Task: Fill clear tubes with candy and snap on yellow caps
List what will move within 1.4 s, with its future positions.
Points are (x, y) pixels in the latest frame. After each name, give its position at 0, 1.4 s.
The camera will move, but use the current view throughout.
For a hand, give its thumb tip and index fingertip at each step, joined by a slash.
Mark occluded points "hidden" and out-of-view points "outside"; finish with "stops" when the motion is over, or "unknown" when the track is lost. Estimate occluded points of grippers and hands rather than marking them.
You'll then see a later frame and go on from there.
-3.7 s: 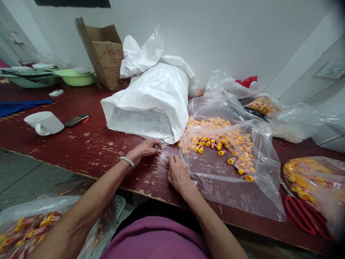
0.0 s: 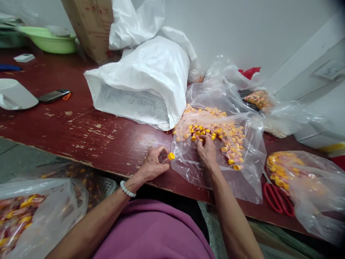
striped candy with yellow cap: (198, 138) (168, 155)

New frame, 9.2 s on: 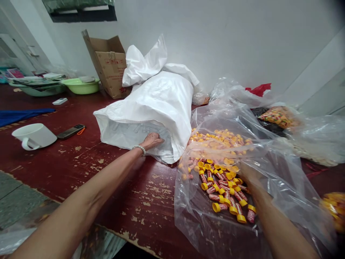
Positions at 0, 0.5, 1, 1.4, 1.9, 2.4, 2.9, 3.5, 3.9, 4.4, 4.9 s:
bunch of clear plastic tubes: hidden (157, 142) (155, 189) (162, 209) (170, 229) (179, 240) (172, 221) (184, 234) (190, 245) (177, 229) (177, 225)
striped candy with yellow cap: hidden hidden hidden (209, 203) (189, 229) (186, 244) (183, 223) (194, 243) (199, 255) (187, 233) (187, 225)
striped candy with yellow cap: hidden hidden hidden hidden hidden hidden (216, 215) (198, 228) (200, 241) (180, 221) (179, 214)
left hand: (163, 140)/(160, 140) (160, 146)/(158, 144) (165, 201)/(162, 185) (178, 222)/(174, 207) (189, 253)/(181, 236) outside/(189, 247) (187, 243)/(184, 224) (196, 258)/(192, 244) outside/(197, 256) (189, 257)/(187, 234) (192, 253)/(189, 222)

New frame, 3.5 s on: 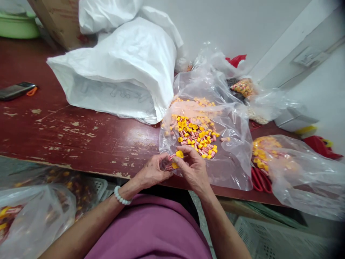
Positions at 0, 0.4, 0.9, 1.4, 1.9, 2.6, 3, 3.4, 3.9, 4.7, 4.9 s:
bunch of clear plastic tubes: (167, 163) (171, 169) (161, 160) (161, 158) (167, 164) (173, 168) (167, 164) (167, 162) (166, 163) (154, 168) (71, 194)
striped candy with yellow cap: (174, 166) (177, 172) (169, 161) (169, 156) hidden hidden hidden hidden hidden hidden hidden
striped candy with yellow cap: (177, 155) (178, 165) (164, 155) (163, 151) hidden hidden hidden hidden hidden hidden hidden
striped candy with yellow cap: hidden hidden hidden (200, 152) (171, 162) (170, 165) hidden hidden hidden hidden hidden
left hand: (175, 173)/(173, 167) (173, 178)/(176, 173) (170, 172)/(169, 162) (172, 169)/(171, 155) (171, 171)/(176, 163) (173, 181)/(176, 171) (173, 176)/(177, 162) (173, 176)/(176, 167) (173, 176)/(170, 169) (159, 178)/(155, 170) (90, 195)/(86, 191)
right hand: (175, 158)/(177, 150) (181, 143)/(181, 135) (200, 150)/(202, 149) (200, 154)/(200, 154) (171, 166)/(164, 158) (186, 144)/(178, 136) (161, 175)/(164, 155) (158, 179)/(165, 150) (157, 180)/(165, 151) (147, 184)/(152, 155) (149, 175)/(156, 148)

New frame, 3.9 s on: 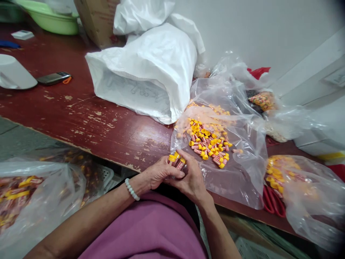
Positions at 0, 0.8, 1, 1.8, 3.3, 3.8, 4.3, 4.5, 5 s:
bunch of clear plastic tubes: (178, 163) (167, 165) (92, 174) (14, 188) hidden hidden hidden hidden hidden
bunch of clear plastic tubes: hidden hidden hidden hidden (156, 124) (158, 140) (145, 148) (146, 146) (149, 138)
left hand: (185, 177)/(182, 169) (172, 176)/(168, 168) (107, 179)/(103, 174) (28, 174)/(8, 167) (155, 130)/(161, 121) (161, 149)/(162, 142) (141, 153)/(148, 154) (140, 155)/(151, 147) (155, 141)/(151, 135)
right hand: (167, 178)/(178, 152) (157, 180)/(165, 153) (160, 171)/(169, 147) (169, 159)/(167, 153) (172, 156)/(172, 147) (173, 139)/(175, 135) (158, 120)/(164, 117) (155, 123)/(162, 117) (158, 143)/(157, 138)

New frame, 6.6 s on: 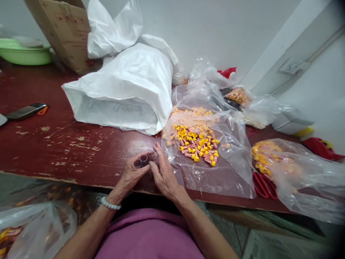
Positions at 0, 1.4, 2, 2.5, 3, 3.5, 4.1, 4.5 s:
bunch of clear plastic tubes: (142, 160) (155, 165) (152, 164) (155, 166) (155, 168) (154, 166) (162, 168) (159, 167)
striped candy with yellow cap: hidden (165, 161) (161, 161) (165, 164) (163, 169) (165, 164) (170, 165) (168, 165)
striped candy with yellow cap: hidden hidden hidden (175, 158) (158, 163) (158, 161) (164, 164) (162, 163)
left hand: (154, 164)/(151, 153) (164, 169)/(164, 164) (164, 170)/(162, 164) (164, 171)/(164, 167) (164, 172)/(163, 168) (164, 171)/(160, 169) (166, 172)/(165, 170) (165, 171)/(165, 168)
right hand: (155, 162)/(154, 146) (170, 162)/(168, 152) (185, 160)/(181, 153) (179, 160)/(176, 157) (172, 170)/(160, 162) (188, 153)/(184, 150) (177, 157)/(172, 151) (176, 181)/(176, 170)

